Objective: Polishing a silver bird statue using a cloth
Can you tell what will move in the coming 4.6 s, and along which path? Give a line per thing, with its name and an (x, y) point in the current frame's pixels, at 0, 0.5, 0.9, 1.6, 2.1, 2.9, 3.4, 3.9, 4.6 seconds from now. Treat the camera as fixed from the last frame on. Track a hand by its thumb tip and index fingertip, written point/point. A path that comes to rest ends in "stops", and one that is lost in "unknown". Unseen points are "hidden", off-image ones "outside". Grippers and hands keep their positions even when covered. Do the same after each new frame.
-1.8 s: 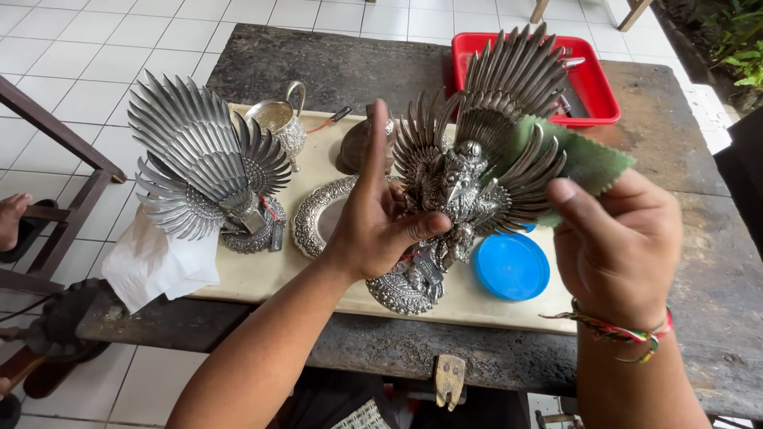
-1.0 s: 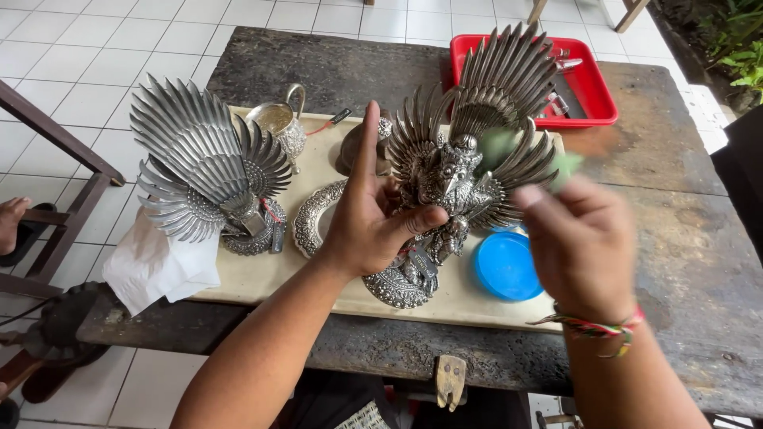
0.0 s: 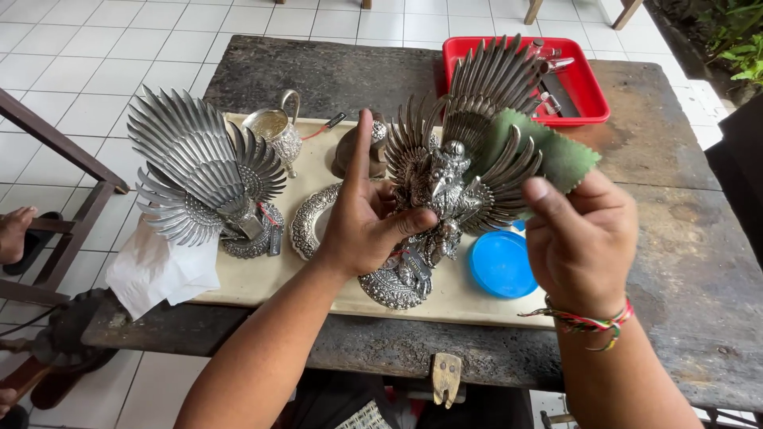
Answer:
silver winged bird statue: (442, 191) (444, 181) (453, 176) (409, 152) (353, 126) (345, 150) (355, 151) (346, 144) (381, 149)
green polishing cloth: (546, 155) (506, 196) (541, 185) (484, 223) (395, 226) (401, 282) (527, 158) (405, 204) (400, 216)
left hand: (430, 215)/(363, 116) (427, 206)/(364, 113) (437, 203)/(407, 228) (403, 179)/(381, 211) (362, 158)/(358, 181) (371, 177)/(368, 178) (378, 174)/(382, 171) (357, 168)/(362, 189) (386, 169)/(378, 196)
right hand: (531, 184)/(534, 163) (477, 210)/(477, 219) (497, 193)/(498, 176) (500, 220)/(487, 205) (384, 298)/(392, 241) (400, 284)/(393, 261) (598, 135)/(572, 119) (390, 262)/(387, 239) (398, 267)/(394, 246)

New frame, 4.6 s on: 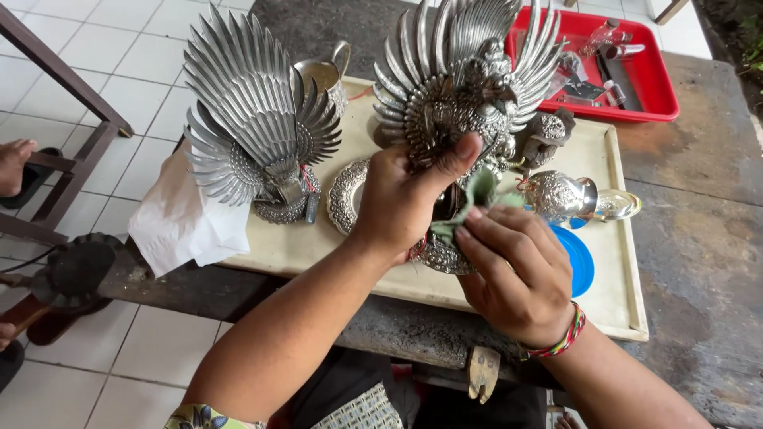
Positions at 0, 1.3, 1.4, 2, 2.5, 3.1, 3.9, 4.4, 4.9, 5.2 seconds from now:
silver winged bird statue: (467, 122) (463, 95) (462, 91) (464, 90) (464, 97) (467, 96) (464, 94) (479, 106) (474, 94) (498, 112)
green polishing cloth: (471, 200) (486, 188) (479, 190) (476, 194) (480, 201) (475, 199) (488, 190) (475, 200) (455, 212) (465, 218)
left hand: (472, 146)/(451, 175) (455, 151)/(451, 136) (452, 150)/(450, 134) (452, 153)/(450, 133) (453, 152)/(449, 131) (454, 157)/(453, 140) (450, 155)/(455, 135) (456, 164)/(454, 168) (447, 151)/(457, 134) (462, 167)/(471, 147)
right hand: (463, 257)/(459, 233) (456, 254)/(484, 202) (438, 263)/(473, 207) (440, 298)/(468, 222) (463, 280)/(481, 211) (447, 298)/(463, 228) (455, 290)/(478, 216) (444, 301)/(459, 230) (433, 357)/(439, 256) (427, 353)/(434, 269)

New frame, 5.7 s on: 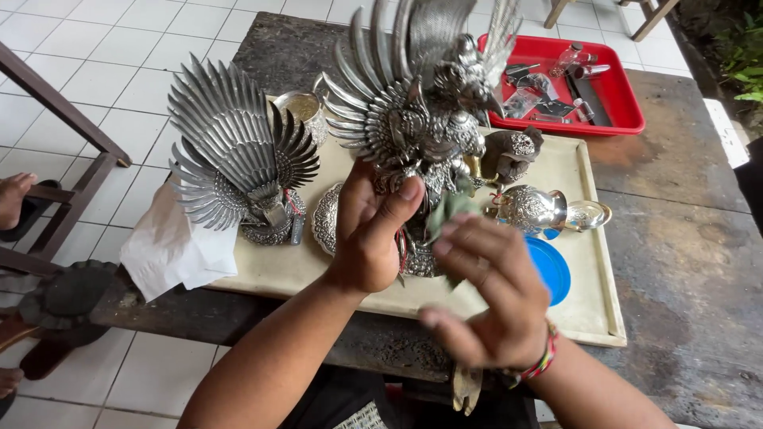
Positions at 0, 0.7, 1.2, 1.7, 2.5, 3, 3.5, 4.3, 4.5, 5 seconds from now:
silver winged bird statue: (435, 129) (427, 126) (430, 126) (412, 116) (415, 119) (406, 112) (443, 125) (465, 142) (472, 144) (450, 134)
green polishing cloth: (448, 219) (424, 227) (430, 216) (428, 220) (433, 227) (430, 237) (432, 248) (449, 253) (440, 248) (451, 252)
left hand: (412, 184)/(417, 150) (404, 181)/(399, 192) (409, 185)/(409, 180) (391, 171)/(394, 169) (395, 169)/(399, 167) (380, 158)/(395, 177) (411, 168)/(401, 202) (423, 181)/(439, 171) (428, 186)/(439, 181) (413, 180)/(426, 181)
right hand: (424, 319)/(438, 250) (400, 345)/(416, 266) (410, 315)/(428, 240) (416, 313)/(439, 233) (437, 274)/(449, 228) (439, 298)/(444, 251) (449, 331)/(430, 259) (468, 355)/(436, 268) (436, 349)/(414, 269) (462, 355)/(436, 266)

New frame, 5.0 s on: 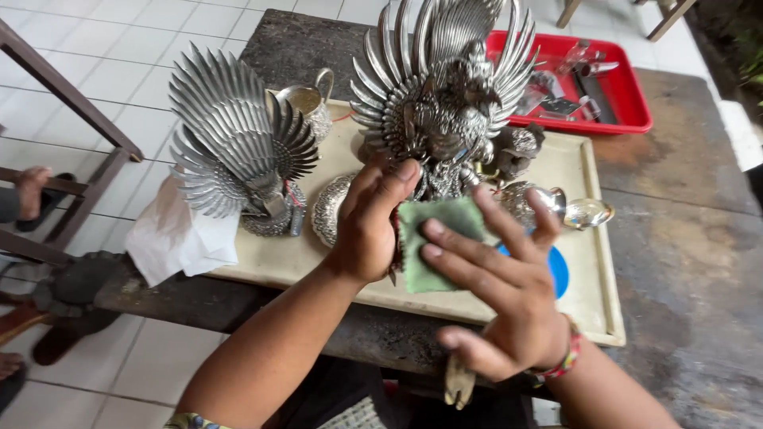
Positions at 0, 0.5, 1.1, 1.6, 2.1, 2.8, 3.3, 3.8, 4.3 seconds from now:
silver winged bird statue: (444, 125) (461, 135) (480, 153) (497, 162) (578, 156) (628, 149) (612, 150) (617, 150) (611, 150)
green polishing cloth: (439, 241) (444, 257) (452, 271) (461, 267) (483, 245) (520, 190) (509, 178) (508, 179) (479, 182)
left hand: (406, 170)/(420, 172) (448, 220)/(444, 156) (451, 203)/(463, 177) (458, 210)/(468, 176) (485, 222)/(479, 170) (524, 257)/(505, 176) (529, 247)/(494, 162) (525, 252)/(493, 162) (498, 208)/(497, 170)
right hand: (446, 342)/(424, 254) (491, 307)/(520, 232) (460, 246)/(464, 190) (466, 242)/(470, 196) (493, 221)/(506, 180) (557, 195)/(568, 173) (533, 189)/(538, 152) (543, 191)/(542, 149) (543, 185)/(541, 155)

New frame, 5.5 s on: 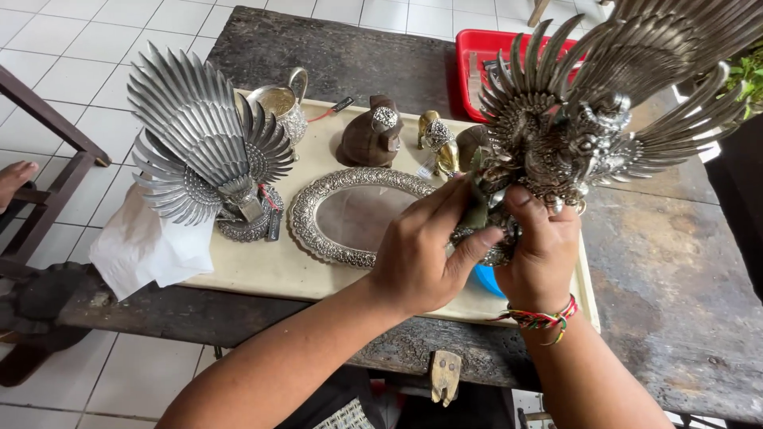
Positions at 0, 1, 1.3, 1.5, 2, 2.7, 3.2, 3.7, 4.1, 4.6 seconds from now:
silver winged bird statue: (566, 149) (554, 144) (565, 144) (551, 134) (568, 113) (552, 126) (554, 135) (541, 154) (543, 158) (528, 167)
green polishing cloth: (475, 209) (488, 241) (490, 240) (486, 251) (478, 242) (477, 215) (458, 218) (452, 189) (449, 200) (437, 193)
left hand: (504, 232)/(482, 180) (518, 291)/(483, 220) (511, 287)/(488, 213) (506, 286)/(485, 227) (506, 273)/(478, 217) (500, 248)/(471, 183) (481, 254)/(468, 188) (458, 208)/(458, 217) (469, 208)/(470, 201) (464, 207)/(452, 223)
right hand: (508, 180)/(509, 184) (518, 194)/(511, 166) (518, 196)/(511, 156) (511, 180)/(507, 187) (504, 164)/(508, 167) (508, 159)/(511, 149) (502, 157)/(512, 149) (493, 184)/(510, 166) (491, 181)/(508, 160) (482, 192)/(499, 174)

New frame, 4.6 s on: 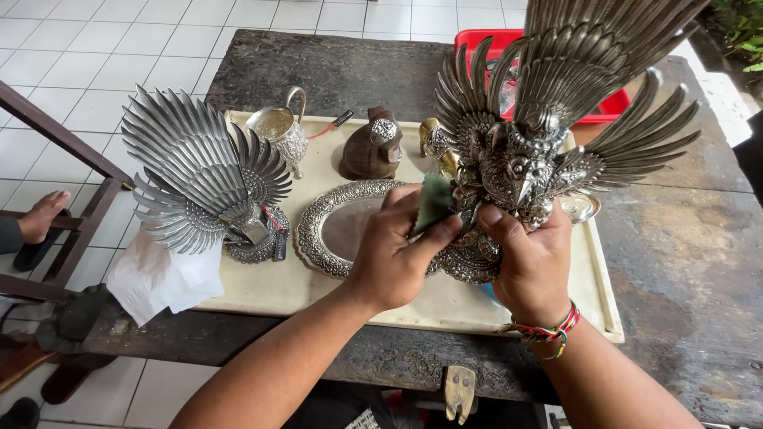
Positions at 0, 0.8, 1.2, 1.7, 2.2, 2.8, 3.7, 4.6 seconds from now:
silver winged bird statue: (525, 173) (550, 155) (572, 148) (583, 140) (595, 139) (596, 148) (542, 193) (537, 189)
green polishing cloth: (433, 205) (432, 211) (439, 212) (455, 256) (470, 296) (467, 274) (401, 200) (406, 217)
left hand: (459, 219)/(450, 235) (469, 239)/(461, 218) (486, 260)/(470, 205) (503, 280)/(495, 205) (490, 265)/(482, 240) (455, 257)/(447, 253) (392, 183)/(411, 196) (409, 195)/(421, 203)
right hand: (478, 202)/(496, 181) (500, 188)/(500, 185) (519, 187)/(517, 180) (536, 194)/(530, 159) (532, 179)/(527, 156) (540, 184)/(542, 163) (474, 205)/(489, 154) (467, 210)/(497, 157)

